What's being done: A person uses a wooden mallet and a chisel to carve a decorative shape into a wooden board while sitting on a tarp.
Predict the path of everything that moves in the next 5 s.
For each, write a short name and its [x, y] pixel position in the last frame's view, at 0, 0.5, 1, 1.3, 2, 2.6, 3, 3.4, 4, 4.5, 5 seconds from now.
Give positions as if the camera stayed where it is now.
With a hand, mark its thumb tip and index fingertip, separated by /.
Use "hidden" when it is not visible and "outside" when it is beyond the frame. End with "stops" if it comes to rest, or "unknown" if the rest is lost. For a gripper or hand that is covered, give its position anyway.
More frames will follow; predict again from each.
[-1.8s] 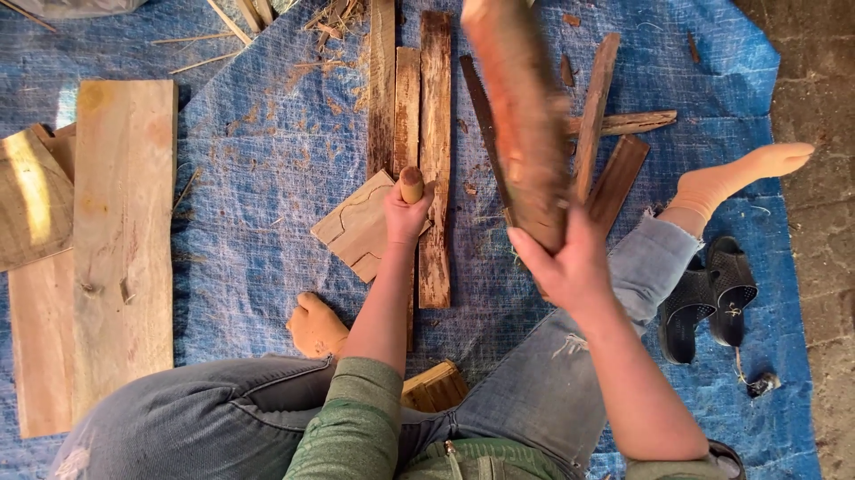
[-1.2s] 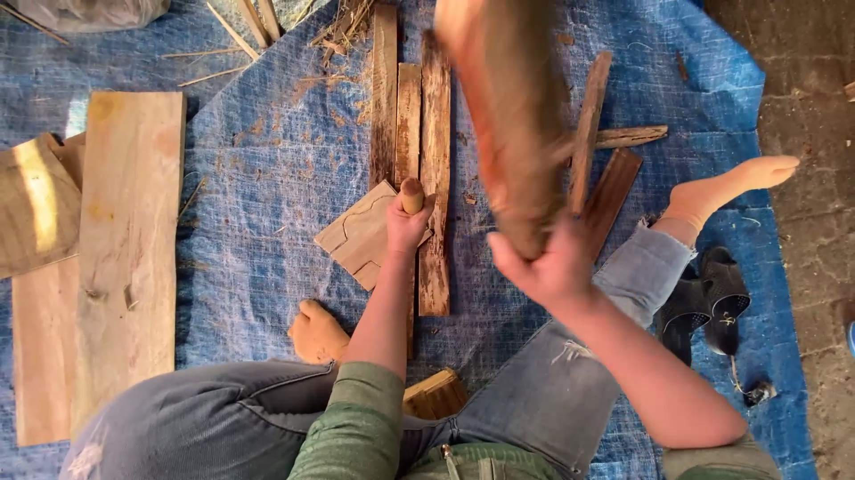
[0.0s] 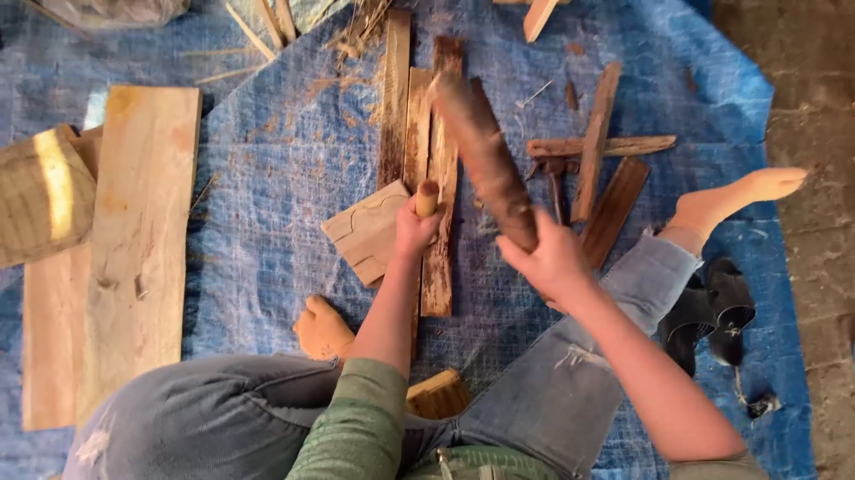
log mallet with bark: [488, 171] [485, 276] [462, 249] [460, 245] [459, 243] [459, 243] [463, 244] [551, 107] [508, 120] [515, 159] [446, 193]
wooden-handled chisel: [425, 203] [420, 179] [450, 220] [370, 209] [388, 190] [388, 190] [391, 182] [401, 179] [390, 176] [396, 178] [407, 190]
small board with traced decorative outline: [374, 233] [389, 201] [382, 211] [400, 213] [393, 213] [393, 214] [387, 222] [379, 237] stops
left hand: [445, 208]/[436, 209] [447, 176]/[434, 181] [468, 250]/[466, 234] [348, 177]/[354, 195] [398, 164]/[392, 177] [399, 162]/[394, 173] [412, 168]/[408, 180] [421, 175]/[418, 185] [409, 161]/[402, 173] [416, 164]/[408, 174] [432, 185]/[420, 183]
right hand: [492, 244]/[519, 227] [479, 294]/[486, 297] [457, 269]/[482, 255] [457, 268]/[484, 254] [456, 266]/[483, 253] [457, 267]/[483, 254] [460, 268]/[476, 266] [521, 159]/[544, 149] [486, 217]/[521, 182] [505, 239]/[524, 230] [477, 232]/[499, 211]

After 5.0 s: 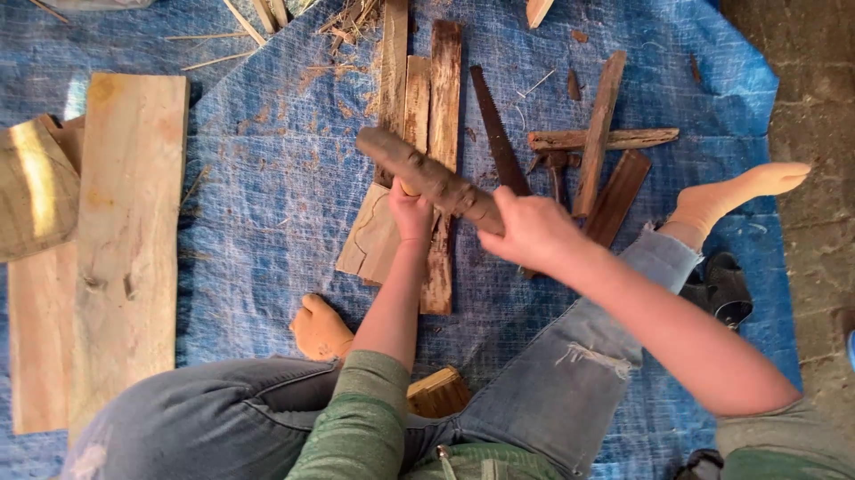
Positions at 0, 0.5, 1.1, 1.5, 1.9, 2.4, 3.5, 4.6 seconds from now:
log mallet with bark: [452, 193] [451, 182] [520, 149] [530, 205] [503, 194] [485, 241] [463, 249] [463, 250]
wooden-handled chisel: [409, 188] [412, 191] [432, 173] [435, 175] [451, 193] [448, 186] [412, 176] [410, 169]
small board with traced decorative outline: [379, 237] [379, 237] [384, 229] [389, 215] stops
left hand: [434, 183]/[422, 181] [439, 185]/[418, 173] [459, 182]/[445, 175] [459, 193]/[448, 185] [471, 209]/[461, 200] [475, 196]/[463, 190] [433, 162]/[424, 177] [435, 158]/[426, 170]
right hand: [483, 234]/[506, 213] [484, 230]/[511, 204] [524, 219]/[537, 211] [523, 255]/[538, 251] [507, 258]/[535, 246] [481, 271]/[496, 267] [466, 284]/[480, 267] [463, 284]/[477, 270]

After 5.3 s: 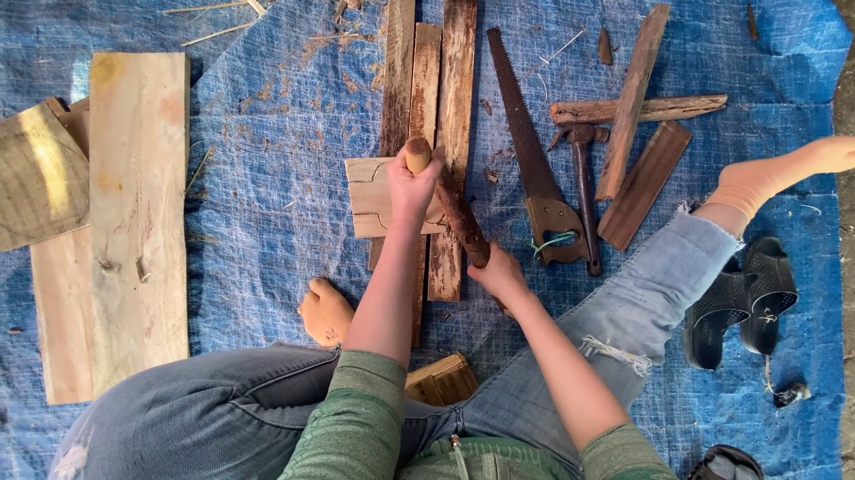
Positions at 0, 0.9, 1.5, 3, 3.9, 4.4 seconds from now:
log mallet with bark: [469, 235] [498, 216] [493, 248] [485, 150] [514, 243] [489, 278]
wooden-handled chisel: [417, 159] [397, 160] [405, 166] [434, 180] [399, 148] [401, 158]
small board with traced decorative outline: [391, 196] [395, 198] [387, 205] [386, 208] [395, 186] [410, 180]
left hand: [444, 151]/[433, 160] [418, 147]/[412, 160] [424, 152]/[419, 165] [458, 178]/[445, 178] [434, 137]/[419, 145] [418, 128]/[408, 144]
right hand: [468, 269]/[484, 253] [492, 264]/[504, 257] [487, 286]/[500, 275] [494, 234]/[519, 204] [502, 279]/[511, 278] [479, 305]/[490, 303]

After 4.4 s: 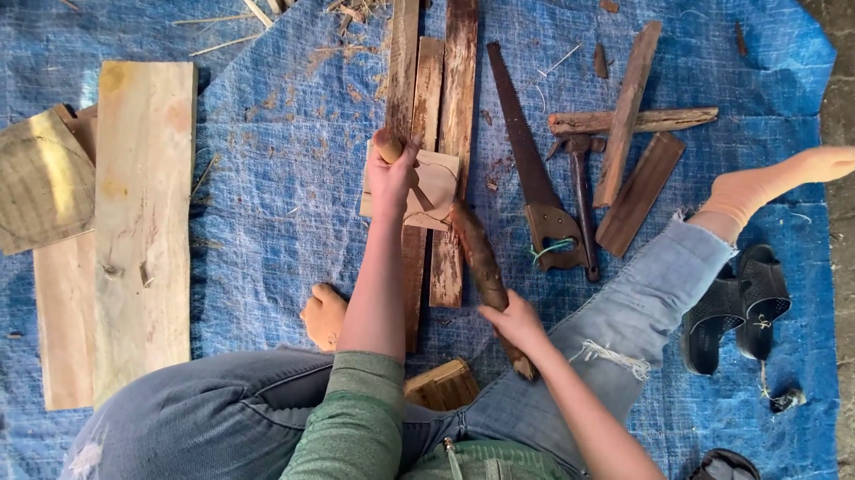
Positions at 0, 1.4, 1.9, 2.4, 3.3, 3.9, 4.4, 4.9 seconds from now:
log mallet with bark: [489, 283] [477, 252] [477, 253] [477, 252] [502, 225] [583, 131] [478, 164] [487, 161]
wooden-handled chisel: [401, 165] [396, 153] [398, 153] [398, 154] [407, 156] [418, 159] [432, 159] [425, 169]
small board with traced decorative outline: [410, 187] [411, 185] [411, 184] [411, 186] [423, 208] [417, 184] stops
left hand: [417, 136]/[408, 151] [417, 143]/[409, 154] [421, 143]/[413, 155] [419, 143]/[411, 152] [431, 156]/[422, 165] [446, 156]/[432, 162] [456, 161]/[444, 160] [450, 172]/[438, 162]
right hand: [479, 310]/[491, 308] [471, 280]/[487, 273] [471, 280]/[487, 272] [470, 280]/[485, 273] [494, 261]/[510, 252] [543, 216]/[571, 171] [492, 234]/[523, 208] [493, 234]/[511, 211]

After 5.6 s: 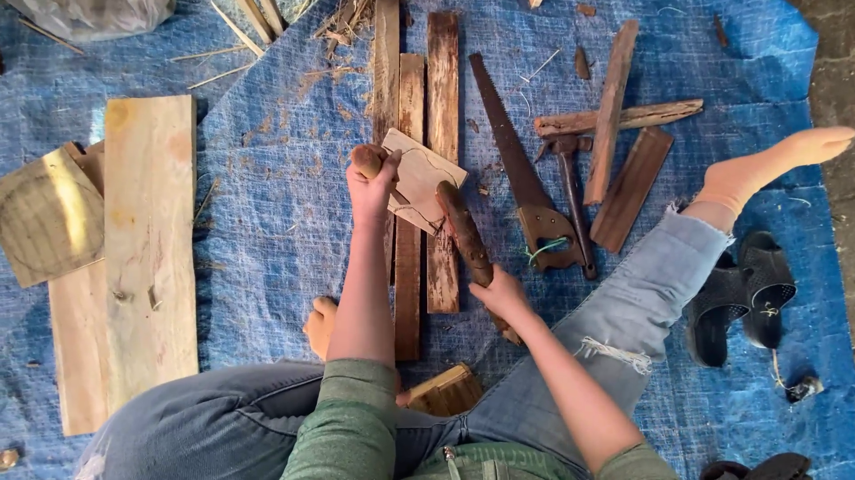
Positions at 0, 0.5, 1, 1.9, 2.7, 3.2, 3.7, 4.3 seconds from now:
log mallet with bark: [474, 256] [474, 252] [474, 252] [475, 251] [515, 211] [547, 158] [655, 137] [584, 159]
wooden-handled chisel: [378, 175] [397, 162] [403, 157] [420, 149] [446, 165] stops
left hand: [397, 151]/[386, 165] [422, 145]/[413, 159] [430, 150]/[419, 161] [449, 142]/[434, 149] [469, 172]/[458, 165] [470, 177]/[457, 171] stops
right hand: [471, 284]/[485, 275] [472, 281]/[486, 271] [470, 282]/[484, 273] [470, 280]/[484, 268] [500, 249]/[517, 250] [517, 228]/[526, 232] [577, 230]/[584, 231] [521, 229]/[526, 253]

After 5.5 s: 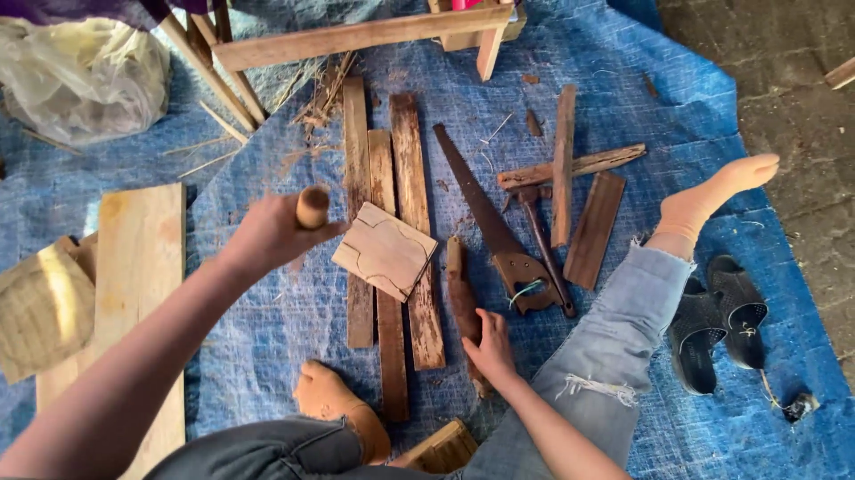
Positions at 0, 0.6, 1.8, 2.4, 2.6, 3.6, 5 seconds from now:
wooden-handled chisel: [310, 211] [332, 297] [315, 335] [337, 310] [343, 320] [337, 232] [367, 230]
small board with traced decorative outline: [385, 251] [385, 251] [385, 251] [385, 251] [363, 162] [382, 203] [386, 217]
narrow tan wooden slat: [389, 300] [389, 300] [395, 236] stops
mottled reddish-brown wooden slat: [414, 220] [434, 224] [413, 205] [407, 200] stops
gray-brown wooden slat: [357, 207] [357, 207] [360, 192] [360, 185] stops
left hand: [341, 229]/[310, 234] [354, 303]/[353, 295] [351, 312]/[350, 304] [369, 308]/[389, 288] [371, 319]/[394, 297] [361, 224]/[354, 215] [402, 229]/[389, 228]
right hand: [465, 337]/[477, 310] [434, 339]/[466, 313] [410, 355]/[396, 314] [439, 197]/[463, 198] [438, 186]/[448, 188] [426, 277]/[420, 262] [442, 323]/[443, 314]

